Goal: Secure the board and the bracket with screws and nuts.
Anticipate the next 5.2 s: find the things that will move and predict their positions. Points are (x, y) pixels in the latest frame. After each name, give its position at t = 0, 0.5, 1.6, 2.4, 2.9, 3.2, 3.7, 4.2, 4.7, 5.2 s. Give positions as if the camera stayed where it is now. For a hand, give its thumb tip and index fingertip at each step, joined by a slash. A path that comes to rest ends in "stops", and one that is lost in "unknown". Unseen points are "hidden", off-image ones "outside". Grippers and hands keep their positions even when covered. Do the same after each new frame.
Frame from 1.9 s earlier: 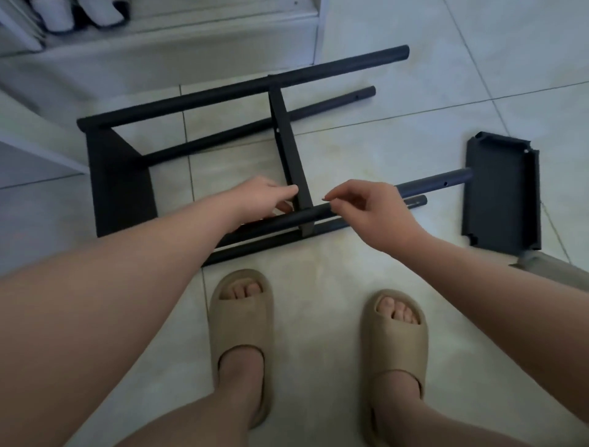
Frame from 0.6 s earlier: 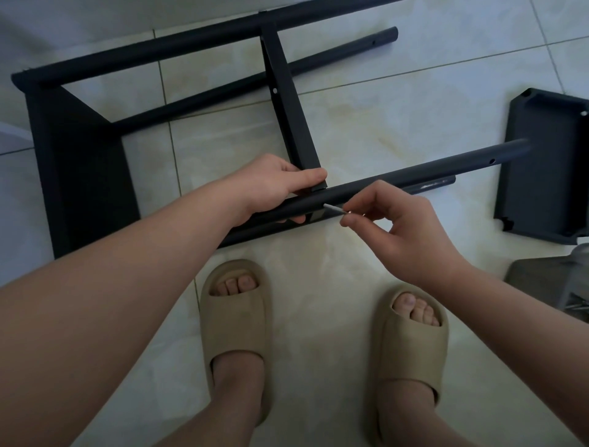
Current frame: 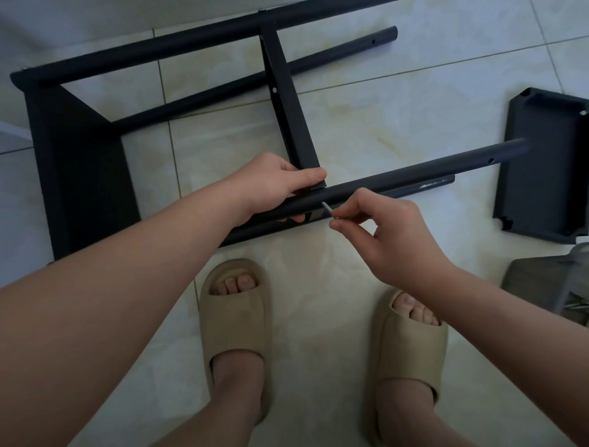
translucent gray plastic container: (550, 286) (550, 286) (550, 286) (550, 286) (569, 309) (580, 320) outside (581, 341) stops
small metal nut: hidden hidden hidden hidden (541, 272) (538, 275) (555, 254) outside (286, 180) hidden
left hand: (327, 169)/(320, 194) (326, 168)/(320, 197) (324, 171)/(309, 189) (572, 270)/(544, 233) (560, 316)/(545, 298) (554, 310)/(543, 294) (565, 300)/(536, 285) (506, 129)/(496, 186) (300, 139)/(316, 171) (318, 161)/(298, 180)
right hand: (335, 221)/(339, 220) (320, 212)/(328, 214) (319, 205)/(339, 206) outside (558, 296)/(549, 271) (539, 282)/(524, 268) (570, 290)/(572, 289) outside (344, 185)/(338, 163) (357, 197)/(358, 186)

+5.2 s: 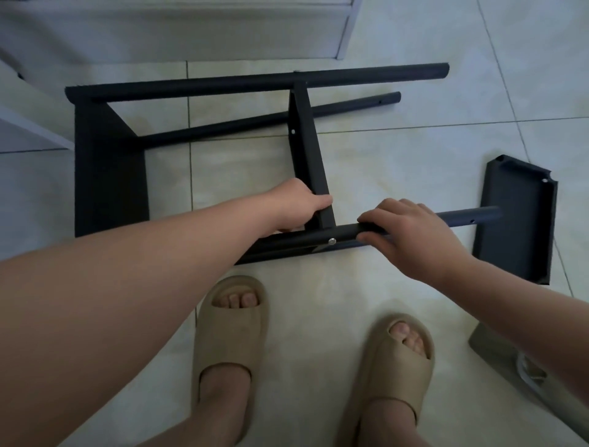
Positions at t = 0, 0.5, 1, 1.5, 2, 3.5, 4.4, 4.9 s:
black metal shelf rack: (308, 161) (323, 185) stops
left hand: (330, 197)/(312, 211) (338, 232)/(320, 240) (289, 239)/(312, 239) (303, 238)/(317, 241) (313, 222)/(318, 236) (322, 257)/(327, 256) stops
right hand: (362, 232)/(363, 223) (354, 276)/(356, 227) (319, 275)/(323, 199) stops

